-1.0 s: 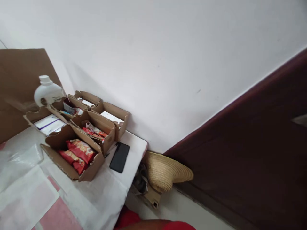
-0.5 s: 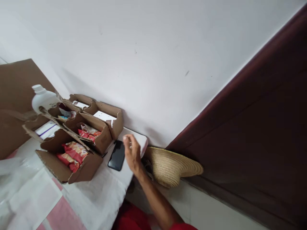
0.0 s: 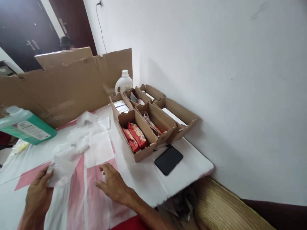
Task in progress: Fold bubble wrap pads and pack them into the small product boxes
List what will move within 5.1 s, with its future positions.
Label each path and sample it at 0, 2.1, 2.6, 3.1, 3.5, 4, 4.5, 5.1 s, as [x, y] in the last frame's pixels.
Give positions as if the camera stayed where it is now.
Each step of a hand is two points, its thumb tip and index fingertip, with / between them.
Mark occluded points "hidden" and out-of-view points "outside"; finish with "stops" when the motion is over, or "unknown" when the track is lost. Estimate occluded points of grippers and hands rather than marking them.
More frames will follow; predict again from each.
cardboard box with red snack packets: [136, 136] [98, 132] stops
bubble wrap sheet: [62, 169] hidden [85, 178] [95, 183] [103, 183] [103, 187] [112, 176] [117, 170]
right hand: [95, 186]/[97, 173] [104, 145]/[102, 136] [106, 166]/[99, 167] [108, 164]/[109, 163] [121, 166]/[123, 166] [109, 197]/[107, 191] [115, 182]/[115, 185] [117, 181]/[122, 166]

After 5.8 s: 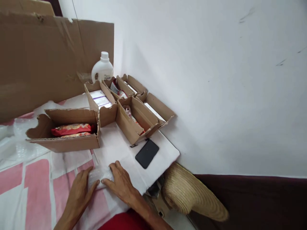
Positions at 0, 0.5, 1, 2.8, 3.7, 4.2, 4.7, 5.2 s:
cardboard box with red snack packets: [67, 131] [67, 131] [67, 131] hidden outside outside outside outside
bubble wrap sheet: [100, 176] [85, 165] [74, 123] hidden outside outside hidden hidden
left hand: [96, 180]/[93, 168] [80, 168]/[79, 165] [68, 119]/[73, 116] unknown
right hand: [105, 180]/[107, 172] [94, 166]/[95, 157] [81, 119]/[81, 116] unknown

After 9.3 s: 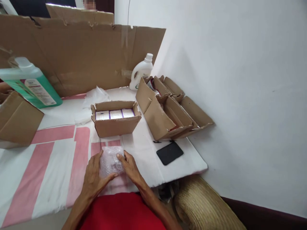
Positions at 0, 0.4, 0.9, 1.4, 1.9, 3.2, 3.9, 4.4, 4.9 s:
bubble wrap sheet: [111, 161] [105, 165] [105, 167] [112, 172] [117, 176] [107, 163] [103, 162] [104, 160] [104, 158]
left hand: [113, 170]/[103, 152] [97, 160]/[95, 156] [92, 159]/[88, 159] [94, 157]/[84, 149] [109, 167]/[110, 167] [103, 180]/[105, 158] [76, 184]/[83, 174] [75, 172]/[76, 170] [78, 162]/[76, 164]
right hand: [118, 154]/[118, 159] [131, 145]/[136, 139] [125, 152]/[124, 153] [139, 156]/[144, 165] [141, 158]/[145, 167] [124, 175]/[124, 174] [133, 179]/[125, 169] [137, 162]/[133, 160] [134, 150]/[135, 153]

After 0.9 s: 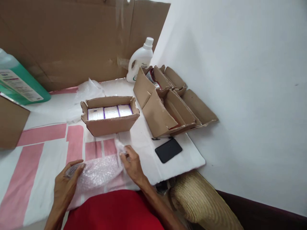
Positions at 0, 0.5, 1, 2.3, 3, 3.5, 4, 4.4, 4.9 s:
bubble wrap sheet: [100, 171] [108, 175] [114, 180] [103, 165] [99, 164] [99, 162] [99, 160] [98, 160] [100, 157]
left hand: [85, 164]/[82, 163] [87, 161]/[75, 153] [104, 171]/[105, 170] [99, 183]/[100, 160] [70, 189]/[77, 178] [68, 178]/[69, 174] [71, 166]/[69, 168] [92, 175]/[86, 162] [94, 176]/[87, 159]
right hand: [121, 154]/[120, 154] [137, 158]/[142, 166] [139, 160]/[143, 168] [122, 177]/[121, 176] [130, 180]/[122, 170] [135, 163]/[131, 161] [132, 150]/[133, 153] [115, 167]/[122, 150] [118, 166]/[124, 147]

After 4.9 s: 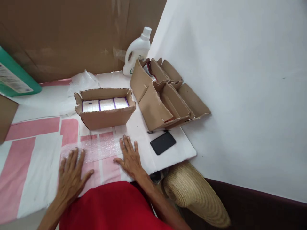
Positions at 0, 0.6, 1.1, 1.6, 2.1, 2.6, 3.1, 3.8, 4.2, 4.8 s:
bubble wrap sheet: [96, 149] [96, 148] [101, 148] [104, 156] [102, 153] [117, 146] [123, 141] [123, 152] [130, 149] [130, 149]
left hand: [90, 168]/[83, 152] [71, 169]/[76, 163] [77, 171]/[83, 170] [91, 184]/[91, 160] [70, 164]/[70, 156] [109, 166]/[114, 158] [108, 156]/[118, 150] [121, 153]/[121, 150] [124, 152]/[128, 145] [121, 154]/[128, 150]
right hand: [114, 158]/[120, 140] [120, 149]/[125, 134] [100, 170]/[102, 156] [101, 179]/[101, 174] [96, 174]/[95, 175] [123, 154]/[120, 157] [132, 144]/[129, 148] [128, 156]/[129, 160] [135, 151]/[135, 155] [130, 148]/[134, 148]

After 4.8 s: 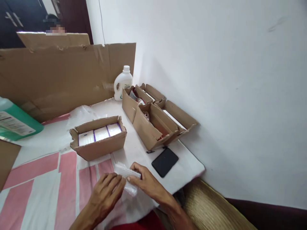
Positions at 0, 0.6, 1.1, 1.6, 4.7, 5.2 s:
bubble wrap sheet: [126, 178] [91, 121] [97, 130] [105, 134] hidden hidden
left hand: [118, 185]/[124, 179] [75, 127]/[86, 122] [89, 130]/[99, 131] [98, 139]/[107, 130] unknown
right hand: [127, 176]/[131, 175] [95, 110]/[97, 107] [107, 131]/[101, 124] [110, 133]/[111, 132] outside [115, 132]/[113, 130]

